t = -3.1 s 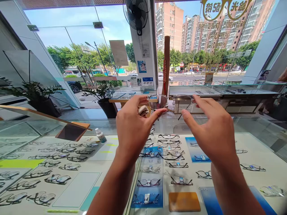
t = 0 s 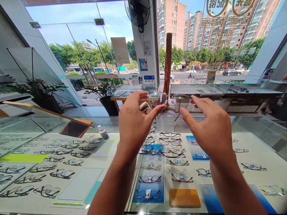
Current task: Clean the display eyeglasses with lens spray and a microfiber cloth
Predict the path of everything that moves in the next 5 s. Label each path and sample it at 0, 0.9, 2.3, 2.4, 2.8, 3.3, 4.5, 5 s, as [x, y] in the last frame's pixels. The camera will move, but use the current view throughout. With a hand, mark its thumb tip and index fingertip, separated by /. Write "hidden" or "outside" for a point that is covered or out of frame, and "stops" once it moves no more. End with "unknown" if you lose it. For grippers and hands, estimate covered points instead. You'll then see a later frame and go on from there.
thin metal-framed eyeglasses: [170, 99] [174, 95] [173, 93] [174, 93] [174, 94] [176, 93] [176, 94] [183, 102]
beige microfiber cloth: [144, 107] [146, 106] [145, 107] [147, 107] [148, 109] [147, 108] [155, 121] [160, 131]
left hand: [165, 105]/[150, 95] [168, 104]/[153, 92] [167, 102]/[147, 84] [168, 102]/[148, 85] [171, 103]/[150, 86] [171, 103]/[151, 85] [162, 95]/[152, 90] [171, 98]/[172, 106]
right hand: [184, 108]/[187, 98] [189, 107]/[193, 88] [203, 94]/[197, 84] [203, 93]/[198, 86] [206, 92]/[198, 88] [207, 93]/[199, 88] [211, 96]/[200, 92] [181, 112]/[180, 108]

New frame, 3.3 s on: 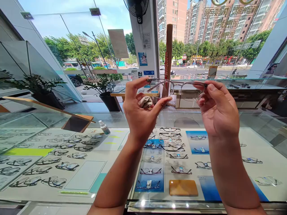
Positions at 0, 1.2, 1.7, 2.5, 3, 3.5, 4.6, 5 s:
thin metal-framed eyeglasses: [176, 87] [176, 88] [183, 96] [188, 88] [166, 117] [165, 126] [171, 129] [171, 129]
beige microfiber cloth: [146, 103] [155, 115] [160, 125] [149, 99] [134, 109] [133, 109] hidden hidden
left hand: [171, 97]/[151, 79] [162, 89]/[152, 85] [171, 92]/[172, 101] [164, 93]/[155, 97] [143, 115]/[142, 116] [143, 115]/[141, 117] [142, 146]/[142, 144] [145, 138]/[142, 139]
right hand: [207, 87]/[199, 82] [212, 90]/[200, 86] [180, 106]/[179, 102] [184, 100]/[183, 99] [170, 120]/[170, 121] [170, 125]/[170, 127] [193, 125]/[193, 127] [196, 126]/[196, 127]

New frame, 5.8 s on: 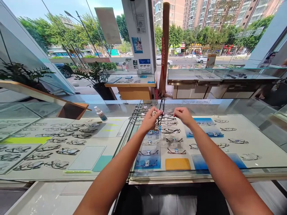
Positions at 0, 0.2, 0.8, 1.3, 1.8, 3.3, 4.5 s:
black-framed eyeglasses: [161, 112] [164, 113] [165, 113] [167, 115] [166, 113] [164, 111] [166, 111]
left hand: [162, 111]/[159, 114] [164, 112]/[162, 115] [165, 113]/[163, 116] [168, 117]/[165, 118] [166, 116]/[164, 117] [164, 113]/[162, 113] [165, 114]/[163, 114]
right hand: [174, 113]/[175, 117] [171, 115]/[172, 118] [167, 114]/[168, 115] [170, 115]/[171, 115] [176, 109]/[175, 108] [170, 115]/[169, 116] [170, 113]/[168, 112]

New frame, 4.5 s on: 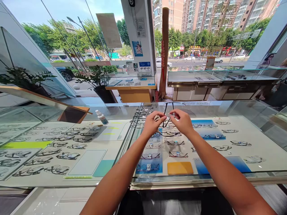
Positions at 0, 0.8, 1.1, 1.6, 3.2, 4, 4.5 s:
black-framed eyeglasses: [167, 114] [161, 113] [166, 112] [167, 114] [181, 105] [173, 113] [170, 117]
beige microfiber cloth: [157, 118] [152, 114] [157, 118] [154, 116] [144, 119] [156, 130] hidden
small lens spray bottle: [102, 118] [102, 118] [102, 118] [102, 118] [135, 103] [156, 114] [153, 113]
left hand: [167, 117]/[164, 117] [161, 112]/[158, 113] [167, 117]/[165, 117] [163, 112]/[164, 115] [136, 98]/[140, 103] [156, 106]/[160, 117] [159, 109]/[157, 117]
right hand: [172, 116]/[170, 115] [171, 117]/[171, 116] [163, 122]/[162, 115] [165, 120]/[163, 116] [174, 112]/[171, 109] [170, 115]/[166, 119] [167, 119]/[163, 124]

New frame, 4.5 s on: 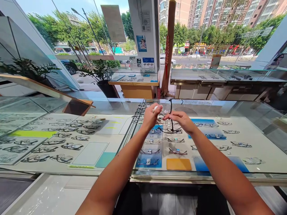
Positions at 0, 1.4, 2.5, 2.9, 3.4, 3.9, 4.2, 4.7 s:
black-framed eyeglasses: [172, 113] [179, 108] [180, 108] [179, 108] [177, 109] [175, 110] stops
beige microfiber cloth: hidden [128, 117] [130, 109] [158, 113] [167, 122] [167, 121] [169, 120] [169, 120]
small lens spray bottle: [155, 109] [114, 98] [120, 105] [123, 109] stops
left hand: [162, 105]/[159, 113] [122, 100]/[120, 100] [127, 97]/[122, 96] [160, 105]/[155, 102] [169, 109]/[165, 109] [173, 114]/[173, 113] [176, 118]/[177, 110] [173, 111]/[174, 116]
right hand: [169, 116]/[164, 121] [176, 108]/[171, 111] [177, 107]/[173, 109] [177, 108]/[173, 110] [174, 109]/[169, 111] [174, 109]/[169, 111] [175, 108]/[170, 110] [173, 110]/[169, 110]

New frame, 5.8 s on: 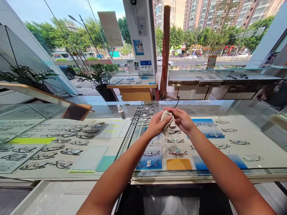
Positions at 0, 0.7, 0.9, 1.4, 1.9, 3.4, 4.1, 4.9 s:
black-framed eyeglasses: [172, 112] [169, 118] [169, 118] [168, 118] [168, 120] [168, 117] [173, 112] [171, 112]
beige microfiber cloth: [166, 119] [160, 116] [160, 116] [163, 119] [161, 118] [161, 118] [150, 110] hidden
left hand: [172, 117]/[173, 114] [157, 105]/[162, 109] [157, 105]/[163, 109] [163, 110]/[165, 112] [166, 111]/[166, 116] [167, 114]/[166, 113] [159, 107]/[154, 112] [170, 120]/[165, 102]
right hand: [172, 109]/[168, 111] [169, 118]/[168, 122] [167, 121]/[167, 124] [168, 118]/[167, 122] [166, 122]/[164, 126] [167, 118]/[166, 124] [174, 109]/[173, 115] [174, 113]/[174, 120]

